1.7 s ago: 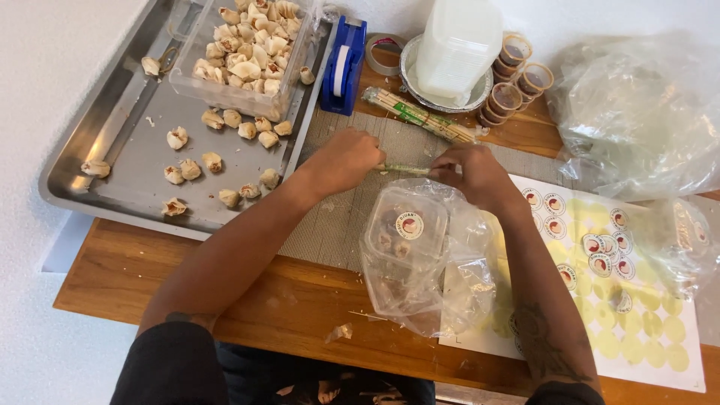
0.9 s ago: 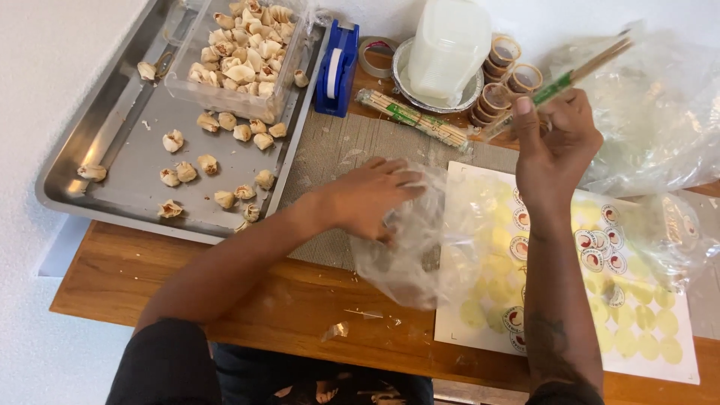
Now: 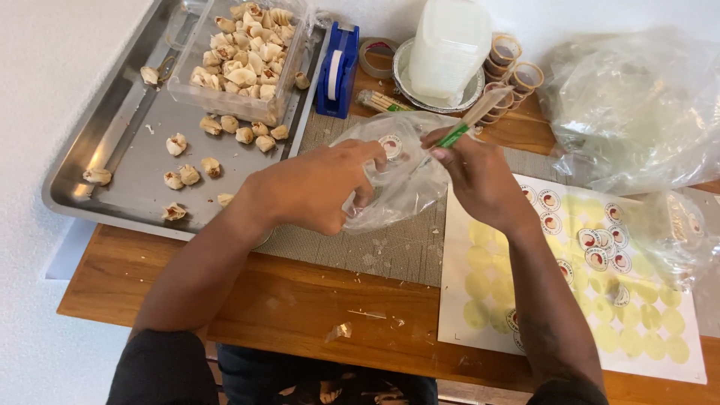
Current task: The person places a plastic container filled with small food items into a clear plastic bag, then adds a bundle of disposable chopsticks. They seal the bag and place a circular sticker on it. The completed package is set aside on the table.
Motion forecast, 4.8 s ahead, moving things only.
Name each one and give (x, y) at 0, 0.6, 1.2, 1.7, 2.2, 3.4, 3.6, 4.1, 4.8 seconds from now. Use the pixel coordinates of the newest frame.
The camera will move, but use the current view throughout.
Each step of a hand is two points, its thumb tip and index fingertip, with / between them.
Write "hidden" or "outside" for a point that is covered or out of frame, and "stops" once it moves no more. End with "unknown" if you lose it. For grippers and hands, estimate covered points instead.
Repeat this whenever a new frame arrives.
wrapped disposable chopsticks: (459, 132) (435, 168) (398, 188) (415, 184) hidden (390, 201) hidden hidden hidden
clear plastic bag: (394, 169) (412, 177) (417, 170) (419, 175) (411, 179) (438, 190) (435, 184) (424, 186) (427, 198)
small lidded plastic container with sticker: (388, 158) (391, 157) (391, 157) (391, 157) (388, 165) (417, 157) (414, 156) (403, 165) (411, 170)
left hand: (342, 221)/(357, 215) (347, 223)/(356, 200) (354, 221)/(357, 210) (391, 240)/(409, 189) (348, 67)/(362, 69) (375, 133)/(390, 149) (384, 118)/(406, 135) (384, 115)/(376, 127) (412, 164)/(383, 139)
right hand: (433, 143)/(423, 137) (446, 180)/(446, 182) (413, 198)/(416, 189) (402, 183)/(410, 182) (407, 184)/(403, 152) (410, 173)/(438, 124) (399, 164)/(427, 128) (393, 175)/(426, 128) (416, 219)/(444, 169)

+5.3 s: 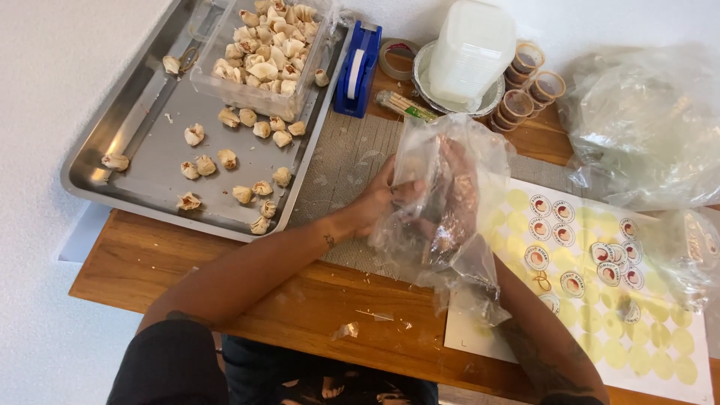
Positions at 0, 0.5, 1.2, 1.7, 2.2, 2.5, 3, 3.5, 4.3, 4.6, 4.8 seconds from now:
wrapped disposable chopsticks: hidden hidden (435, 206) (429, 206) (429, 210) (415, 216) (379, 214) (368, 210) (369, 210) (362, 204) (360, 206)
clear plastic bag: (444, 208) (444, 213) (431, 222) (436, 215) (434, 217) (428, 208) (425, 209) (420, 203) (425, 204) (421, 200) (418, 193)
small lidded plastic container with sticker: (428, 186) (426, 193) (416, 198) (410, 197) (407, 201) (401, 193) (399, 193) (394, 191) (399, 190) (395, 184) (392, 181)
left hand: (429, 180)/(418, 152) (418, 158)/(424, 158) (410, 187)/(416, 163) (405, 174)/(401, 162) (390, 181)/(395, 171) (386, 169)/(407, 170) (378, 176)/(397, 164) (372, 172)/(390, 177) (379, 165)/(390, 181) (367, 171)/(386, 183) (367, 162)/(383, 176)
right hand: (425, 246)/(461, 188) (389, 221)/(441, 136) (394, 224)/(420, 169) (435, 184)/(443, 181) (422, 215)/(427, 215) (396, 221)/(410, 185) (386, 222)/(379, 163) (400, 184)/(404, 172) (437, 194)/(445, 202) (462, 225)/(473, 183) (451, 199)/(458, 196)

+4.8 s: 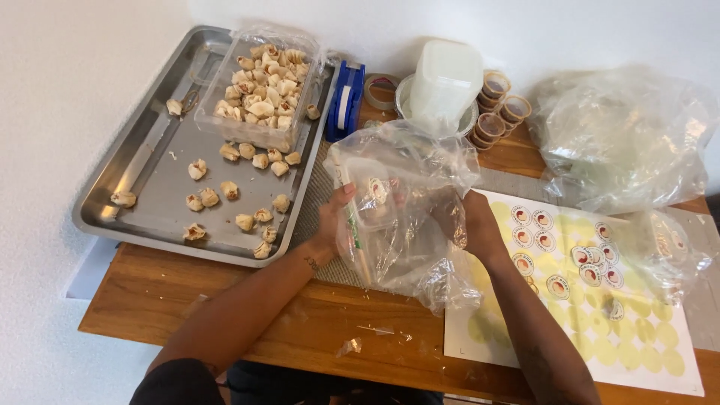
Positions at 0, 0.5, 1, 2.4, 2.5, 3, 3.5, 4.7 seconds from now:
wrapped disposable chopsticks: (353, 223) (370, 225) (370, 223) (377, 229) (380, 230) (382, 233) (392, 222) (363, 229)
clear plastic bag: (405, 209) (426, 210) (417, 207) (424, 210) (429, 215) (434, 223) (444, 218) (422, 224)
small lidded plastic container with sticker: (380, 199) (394, 209) (390, 208) (395, 209) (399, 214) (401, 215) (417, 209) (395, 210)
left hand: (357, 184)/(372, 195) (382, 199)/(387, 177) (380, 201)/(375, 172) (386, 198)/(382, 177) (390, 202)/(385, 180) (368, 175)/(379, 159) (392, 196)/(388, 181) (382, 186)/(388, 174)
right hand: (436, 213)/(442, 210) (502, 149)/(489, 164) (484, 153)/(483, 184) (428, 204)/(412, 183) (403, 212)/(393, 190) (427, 231)/(427, 212) (416, 236)/(411, 208) (422, 209)/(423, 178)

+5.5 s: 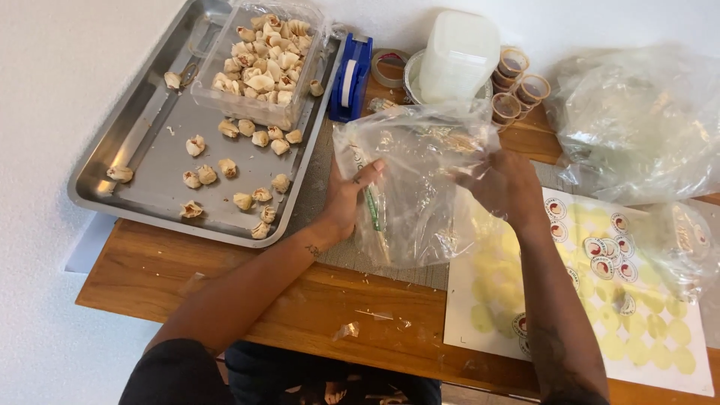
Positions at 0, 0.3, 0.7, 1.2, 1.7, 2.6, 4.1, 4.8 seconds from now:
wrapped disposable chopsticks: (370, 200) (365, 200) (364, 196) (383, 210) (376, 212) (369, 210) (362, 216) (355, 200)
clear plastic bag: (414, 183) (409, 184) (404, 180) (420, 181) (425, 182) (428, 177) (415, 184) (420, 186)
small lidded plastic container with sticker: (391, 186) (388, 186) (384, 180) (399, 195) (392, 194) (390, 195) (391, 200) (381, 193)
left hand: (386, 166)/(361, 138) (380, 163)/(356, 140) (370, 148)/(343, 135) (385, 178)/(386, 164) (380, 180)/(383, 169) (387, 206)/(381, 175) (389, 207)/(392, 172) (384, 186)/(379, 157)
right hand: (448, 178)/(477, 174) (447, 174)/(465, 161) (485, 134)/(453, 172) (500, 134)/(490, 149) (531, 131)/(515, 145) (534, 139)/(517, 150) (480, 142)/(482, 152) (511, 162)/(484, 176)

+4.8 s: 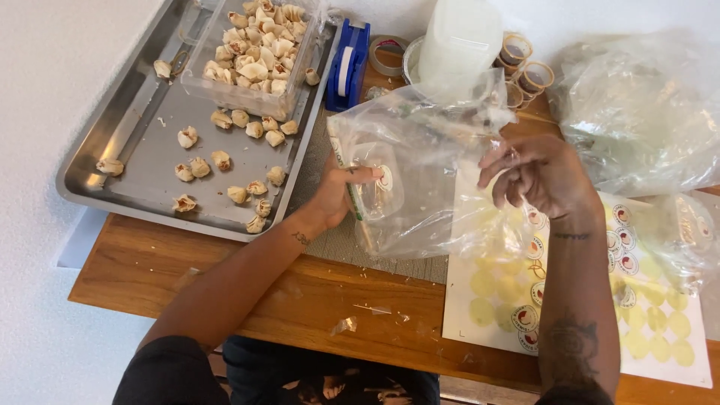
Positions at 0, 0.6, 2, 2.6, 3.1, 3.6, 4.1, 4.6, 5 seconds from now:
wrapped disposable chopsticks: (351, 189) (355, 198) (374, 198) (370, 200) (350, 209) (360, 204) (361, 206) (363, 209) (357, 210)
clear plastic bag: (419, 174) (432, 198) (436, 205) (439, 206) (420, 210) (428, 210) (431, 212) stops
small lidded plastic container with sticker: (378, 182) (387, 196) (404, 187) (413, 187) (392, 196) (402, 192) (404, 193) (402, 194) (398, 199)
left hand: (381, 175)/(376, 145) (383, 196)/(387, 160) (373, 163)/(387, 158) (366, 180)/(388, 176) (353, 158)/(383, 168) (357, 172)/(379, 174) (366, 196)/(393, 185) (378, 195)/(394, 183) (363, 183)/(380, 171)
right hand: (513, 150)/(484, 164) (391, 218)/(386, 150) (387, 207)/(395, 139) (408, 186)/(408, 132) (436, 199)/(443, 206) (436, 195)/(457, 192) (411, 215)/(436, 166) (381, 226)/(385, 147) (402, 168)/(404, 143)

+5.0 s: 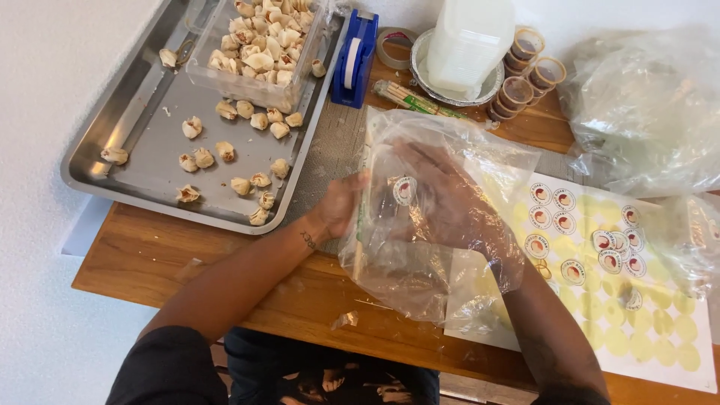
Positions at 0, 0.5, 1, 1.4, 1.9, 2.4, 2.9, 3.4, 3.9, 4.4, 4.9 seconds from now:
wrapped disposable chopsticks: (362, 206) (367, 203) (360, 215) (366, 213) (355, 202) (343, 190) (366, 186) (362, 182) (352, 192) (349, 185) (354, 184)
clear plastic bag: (436, 214) (437, 214) (432, 224) (434, 224) (424, 217) (413, 176) (426, 168) (413, 152) (406, 169) (408, 162) (407, 162)
small lidded plastic container with sticker: (404, 195) (407, 194) (404, 203) (403, 204) (393, 192) (375, 169) (386, 172) (382, 161) (385, 172) (387, 165) (391, 163)
left hand: (369, 178)/(386, 166) (383, 180)/(403, 177) (376, 187)/(392, 189) (382, 192)/(399, 198) (369, 171)/(396, 176) (356, 156)/(391, 146) (374, 158)/(387, 135) (368, 159)/(364, 131) (359, 184)/(372, 173) (355, 156)/(385, 152) (365, 144)/(389, 132)
right hand: (410, 163)/(412, 138) (408, 180)/(411, 141) (402, 176)/(403, 128) (398, 179)/(394, 129) (401, 186)/(392, 140) (475, 141)/(460, 146) (493, 129)/(499, 121) (499, 122)/(484, 137) (463, 141)/(454, 158) (459, 143)/(448, 156) (453, 142)/(446, 157)

